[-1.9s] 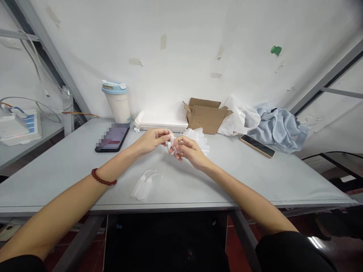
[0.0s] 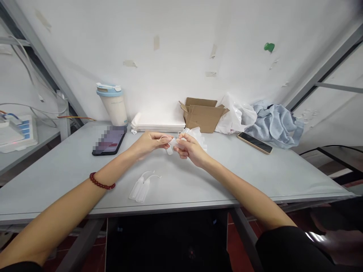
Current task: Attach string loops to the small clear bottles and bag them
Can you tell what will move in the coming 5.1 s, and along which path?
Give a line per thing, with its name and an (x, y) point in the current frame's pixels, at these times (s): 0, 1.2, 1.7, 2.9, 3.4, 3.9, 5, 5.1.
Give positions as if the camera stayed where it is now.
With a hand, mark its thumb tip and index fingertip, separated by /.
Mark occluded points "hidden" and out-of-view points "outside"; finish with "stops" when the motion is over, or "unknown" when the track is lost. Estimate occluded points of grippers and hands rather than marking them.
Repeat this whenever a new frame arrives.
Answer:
left hand: (172, 139)/(172, 143) (174, 141)/(173, 146) (172, 137)/(167, 147) (175, 142)/(170, 151) (175, 147)/(173, 149) (175, 139)/(174, 150) unknown
right hand: (176, 140)/(181, 140) (176, 139)/(181, 139) (174, 140)/(175, 141) (178, 136)/(179, 146) (178, 134)/(184, 147) (176, 140)/(174, 144) stops

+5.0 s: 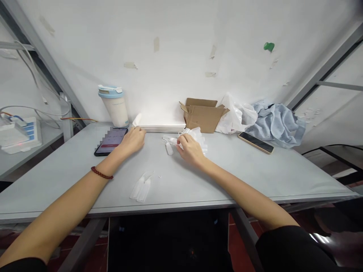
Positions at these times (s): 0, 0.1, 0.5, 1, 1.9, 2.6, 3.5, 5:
small clear plastic bottle: (175, 141) (174, 141) (174, 150) stops
small clear plastic bottle: (144, 190) (144, 190) (144, 190) (144, 190) (148, 185) (170, 142) (173, 142) (176, 143)
right hand: (179, 145)/(177, 144) (180, 145)/(176, 144) (171, 152)/(170, 148) (152, 192)/(147, 184) (147, 206)/(151, 197) (169, 153)/(168, 153) (176, 141)/(177, 142) (176, 136)/(176, 148)

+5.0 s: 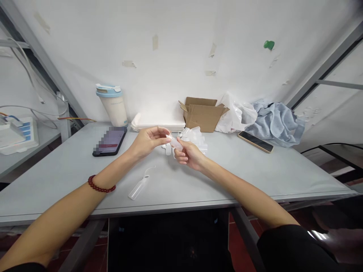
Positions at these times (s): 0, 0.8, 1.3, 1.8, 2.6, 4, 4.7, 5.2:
small clear plastic bottle: (137, 189) (137, 189) (137, 189) (137, 189) (137, 189) (137, 189) (137, 191) (145, 185)
left hand: (172, 139)/(170, 135) (173, 139)/(170, 146) (173, 139)/(173, 143) (173, 141)/(171, 147) (174, 141)/(171, 149) (162, 148)/(165, 150) (158, 153)/(160, 157) (157, 154)/(160, 157)
right hand: (176, 136)/(176, 148) (176, 139)/(177, 145) (177, 136)/(180, 146) (177, 135)/(182, 146) (177, 135)/(186, 147) (175, 149)/(174, 142) (137, 216)/(131, 194) (141, 202)/(141, 183)

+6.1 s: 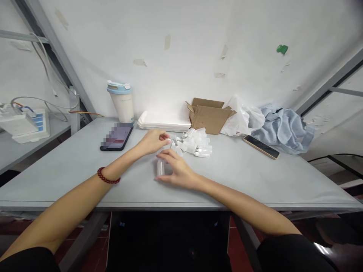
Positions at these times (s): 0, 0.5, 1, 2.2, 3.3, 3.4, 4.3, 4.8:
small clear plastic bottle: (161, 168) (174, 147) stops
left hand: (170, 141)/(170, 142) (173, 126)/(171, 125) (177, 133)/(175, 132) (174, 135)/(175, 131) (176, 135)/(175, 134) (176, 136)/(175, 134) stops
right hand: (156, 179)/(154, 157) (172, 154)/(170, 139) (174, 153)/(168, 139) (171, 156)/(171, 149) (173, 154)/(171, 153) (173, 154)/(171, 154) (173, 154)/(170, 155) (176, 152)/(171, 155)

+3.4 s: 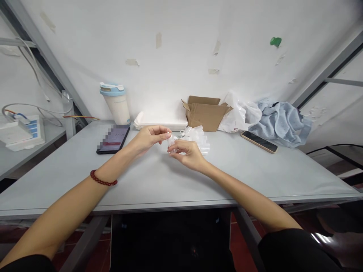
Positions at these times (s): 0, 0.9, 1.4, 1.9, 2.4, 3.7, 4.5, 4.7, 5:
small clear plastic bottle: (171, 144) (171, 144) (171, 144) (173, 143) (175, 140) (178, 141) (182, 136) stops
left hand: (172, 135)/(171, 134) (170, 136)/(172, 128) (173, 138)/(171, 131) (170, 138)/(170, 131) (173, 134)/(165, 144) (176, 139)/(170, 147) (175, 137)/(173, 143) (177, 142)/(175, 149) (178, 145)/(174, 151)
right hand: (170, 154)/(167, 154) (170, 154)/(167, 155) (173, 151)/(168, 155) (169, 152)/(173, 151) (178, 142)/(178, 140) (179, 138)/(179, 141) (188, 124)/(193, 135) (188, 125)/(192, 135) (187, 127)/(191, 137)

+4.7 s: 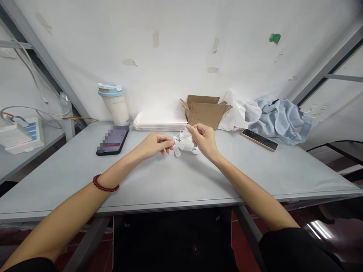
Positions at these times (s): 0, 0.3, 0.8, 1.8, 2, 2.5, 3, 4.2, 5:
small clear plastic bottle: (183, 136) (183, 138) (185, 137) (185, 137) (184, 139) (182, 143) (183, 139) (179, 133) (151, 137)
left hand: (177, 142)/(175, 149) (177, 145)/(174, 151) (179, 146)/(176, 149) (179, 146)/(177, 148) (179, 146)/(177, 148) (178, 149)/(175, 151) (176, 138)/(175, 145) (169, 136)/(166, 142) (144, 139)/(138, 140)
right hand: (187, 125)/(192, 135) (186, 127)/(191, 137) (189, 124)/(193, 136) (188, 126)/(191, 137) (186, 128)/(188, 138) (181, 134)/(183, 142) (186, 127)/(187, 137) (180, 133)/(181, 135) (179, 149)/(179, 144)

